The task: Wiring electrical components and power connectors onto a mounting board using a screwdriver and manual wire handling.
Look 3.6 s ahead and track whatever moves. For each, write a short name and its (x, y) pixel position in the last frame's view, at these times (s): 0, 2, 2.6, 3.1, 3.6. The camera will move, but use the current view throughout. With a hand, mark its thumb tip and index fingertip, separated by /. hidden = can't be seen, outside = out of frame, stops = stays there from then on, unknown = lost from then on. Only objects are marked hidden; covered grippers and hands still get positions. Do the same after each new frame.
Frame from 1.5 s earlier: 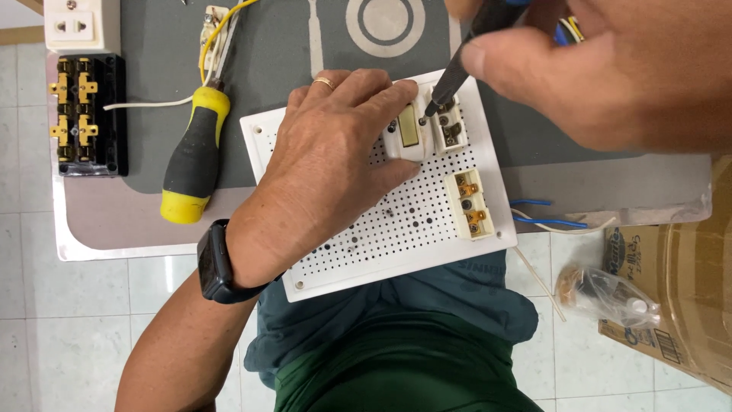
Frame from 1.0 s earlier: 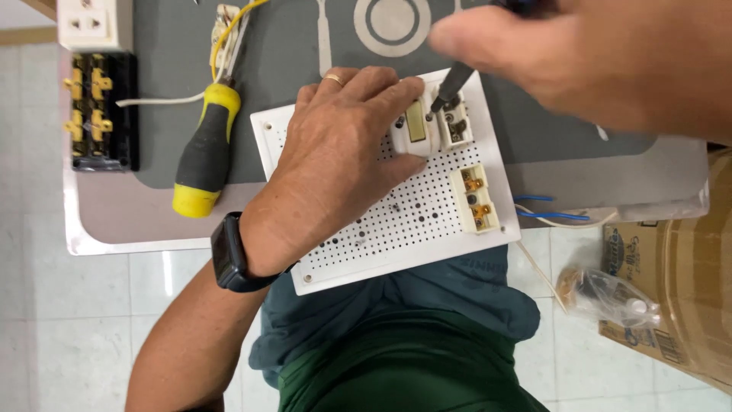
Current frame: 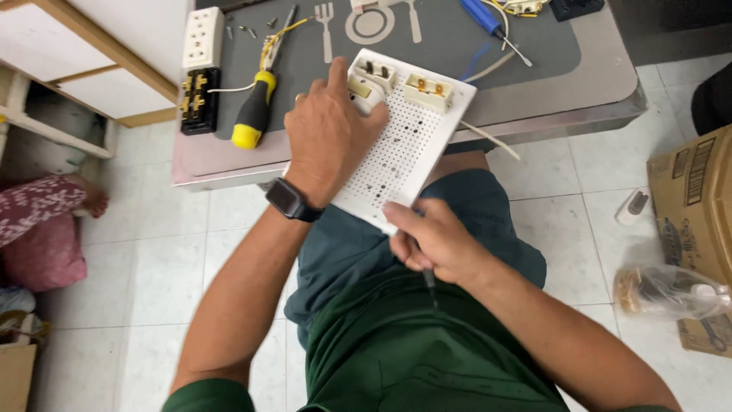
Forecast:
white perforated mounting board with switch and fuse holders: (389, 140) (439, 124) (433, 123) (432, 116) (409, 116)
black screwdriver with blue cap: (423, 254) (536, 197) (533, 195) (613, 176) (412, 48)
left hand: (378, 105)/(345, 73) (357, 104)/(409, 82) (358, 106)/(410, 87) (370, 133)/(392, 61) (374, 110)/(368, 71)
right hand: (388, 208)/(397, 243) (507, 146)/(499, 172) (504, 148)/(498, 177) (575, 147)/(567, 117) outside/(420, 9)

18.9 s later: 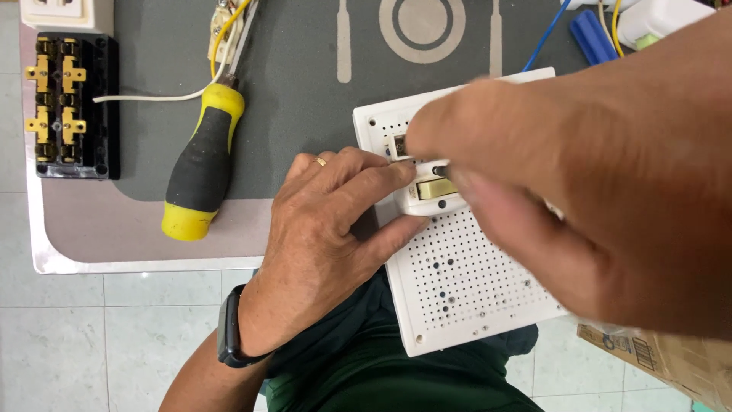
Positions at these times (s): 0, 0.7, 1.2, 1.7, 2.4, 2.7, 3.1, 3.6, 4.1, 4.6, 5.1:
white perforated mounting board with switch and fuse holders: (475, 215) (475, 213) (473, 213) (463, 217) (457, 229) (457, 233) (478, 234) (452, 195) (448, 201) stops
black screwdriver with blue cap: hidden (533, 171) (486, 181) (507, 169) (533, 185) (564, 204) outside (724, 221) outside outside outside
left hand: (429, 219)/(413, 174) (424, 218)/(410, 171) (421, 217)/(406, 174) (415, 224)/(402, 180) (424, 223)/(409, 180) (412, 242)/(403, 197) (433, 251)/(436, 161) (402, 180)/(416, 58) outside (349, 362)/(346, 344) (343, 353)/(345, 344)

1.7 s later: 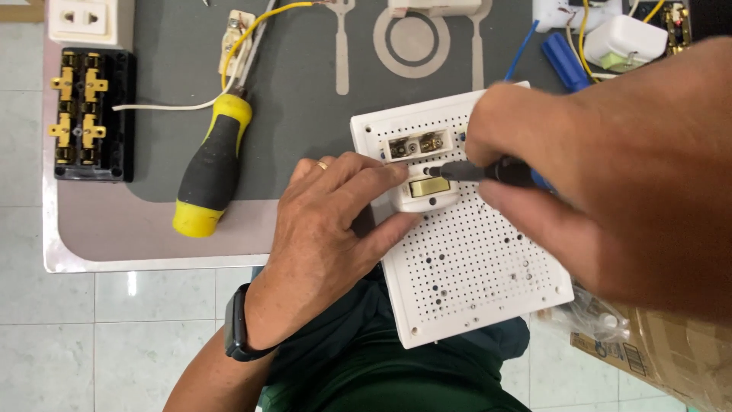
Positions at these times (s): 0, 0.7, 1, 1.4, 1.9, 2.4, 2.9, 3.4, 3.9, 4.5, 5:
white perforated mounting board with switch and fuse holders: (460, 213) (454, 225) (454, 229) (474, 228) (449, 191) (446, 197) (446, 197) (446, 197) (446, 197) (446, 197) (455, 192)
black screwdriver with blue cap: (498, 173) (522, 179) (550, 186) outside (694, 210) (722, 159) outside outside (690, 149) outside outside
left hand: (417, 215)/(405, 173) (425, 214)/(411, 175) (414, 234)/(405, 191) (434, 242)/(436, 155) (405, 174)/(418, 63) outside (352, 362)/(349, 343) (346, 352)/(348, 344) (344, 353)/(346, 345) (377, 408)/(380, 405) (447, 314)/(466, 300)
right hand: (495, 168)/(524, 149) (426, 183)/(504, 144) (499, 206)/(622, 202) outside outside/(731, 213) outside (714, 206)/outside (697, 152)/(703, 136) (686, 130)/(692, 114) (706, 171)/(714, 159) (717, 180)/(718, 164)

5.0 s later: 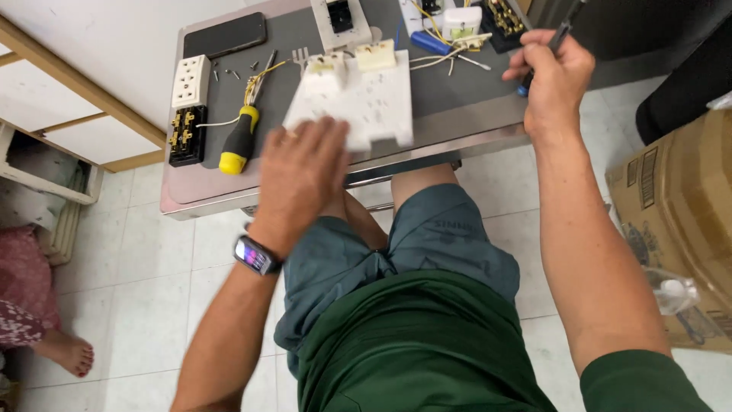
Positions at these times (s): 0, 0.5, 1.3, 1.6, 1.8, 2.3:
white perforated mounting board with switch and fuse holders: (352, 98) (333, 30) (355, 109) (355, 112) (352, 113) (349, 119)
left hand: (347, 148)/(346, 126) (294, 52)/(303, 39) (372, 173)/(355, 135) (377, 179)/(378, 147) (372, 178)/(374, 147) (355, 184)/(362, 152)
right hand: (527, 49)/(521, 40) (531, 48)/(524, 41) (526, 52)/(520, 45) (536, 48)/(527, 39) (540, 35)/(525, 29) (520, 42)/(509, 38)

